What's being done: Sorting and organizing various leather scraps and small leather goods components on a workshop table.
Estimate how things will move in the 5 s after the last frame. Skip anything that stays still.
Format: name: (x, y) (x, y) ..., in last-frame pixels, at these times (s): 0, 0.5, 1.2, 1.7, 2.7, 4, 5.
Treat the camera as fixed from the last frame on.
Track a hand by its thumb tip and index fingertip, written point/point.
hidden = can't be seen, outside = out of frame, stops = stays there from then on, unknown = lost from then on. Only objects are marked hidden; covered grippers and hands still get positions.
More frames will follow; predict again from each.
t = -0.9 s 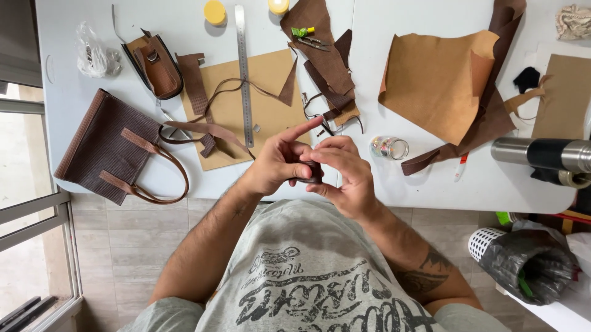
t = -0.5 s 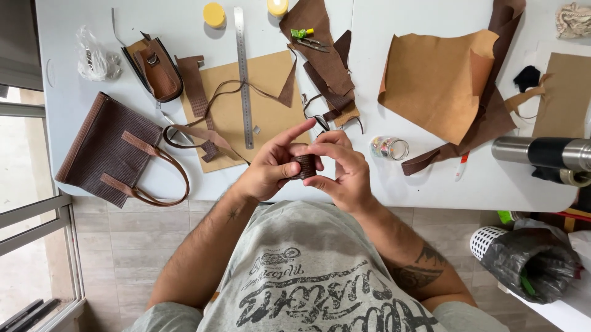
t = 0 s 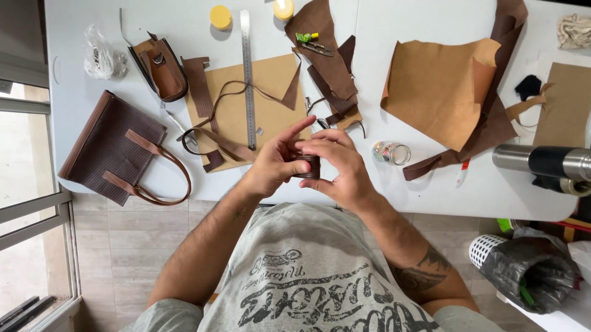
long dark brown leather strap: (310, 166) (302, 163) (283, 166) (239, 158) (535, 105) (460, 106) (460, 106)
large brown leather offcuts: (328, 57) (328, 57) (328, 57) (328, 57) (328, 57) (321, 62) (521, 71)
green glue tube: (306, 37) (306, 37) (306, 37) (306, 37) (306, 37) (304, 44) (317, 70)
metal thread snips: (318, 49) (318, 49) (318, 49) (318, 49) (318, 49) (311, 53) (326, 81)
left hand: (311, 168)/(313, 118) (310, 147)/(312, 119) (280, 179)/(279, 130) (195, 125)/(164, 62) (328, 196)/(348, 192) (250, 199)/(256, 187) (278, 200)/(285, 188)
right hand: (294, 185)/(301, 150) (309, 178)/(317, 142) (305, 170)/(300, 160) (297, 195)/(300, 197) outside (331, 87)/(332, 81) (544, 113)/(552, 106)

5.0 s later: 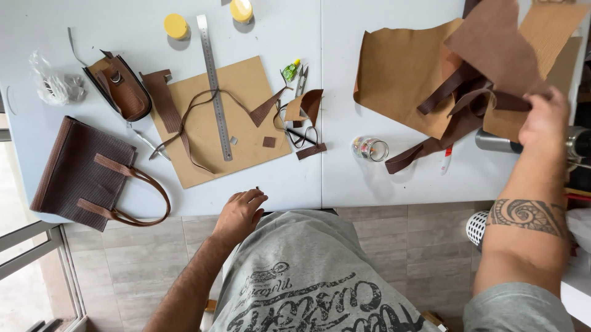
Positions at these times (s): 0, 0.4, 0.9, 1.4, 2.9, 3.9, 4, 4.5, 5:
large brown leather offcuts: (499, 53) (460, 62) stops
bunch of small leather scraps: (305, 107) (305, 107) (306, 124) (301, 157) (299, 112) (281, 163) (279, 159) (259, 138) (293, 151)
thin brown leather strip: (192, 101) (192, 101) (192, 101) (192, 101) (192, 101) (256, 155) hidden hidden hidden
left hand: (260, 211)/(266, 198) (261, 213)/(265, 199) (233, 198)/(234, 185) (258, 122)/(262, 114) (269, 136)/(267, 135) (210, 76)/(212, 65) (251, 121)/(257, 111) (258, 160)/(255, 152) (185, 124)/(161, 111)
right hand: (524, 96)/(532, 89) (337, 107)/(338, 83) (314, 116)/(313, 114) (317, 155)/(314, 148) (298, 111)/(299, 106) (284, 163)/(280, 165) (284, 157)/(279, 158) (263, 130)/(266, 132) (286, 153)/(285, 144)

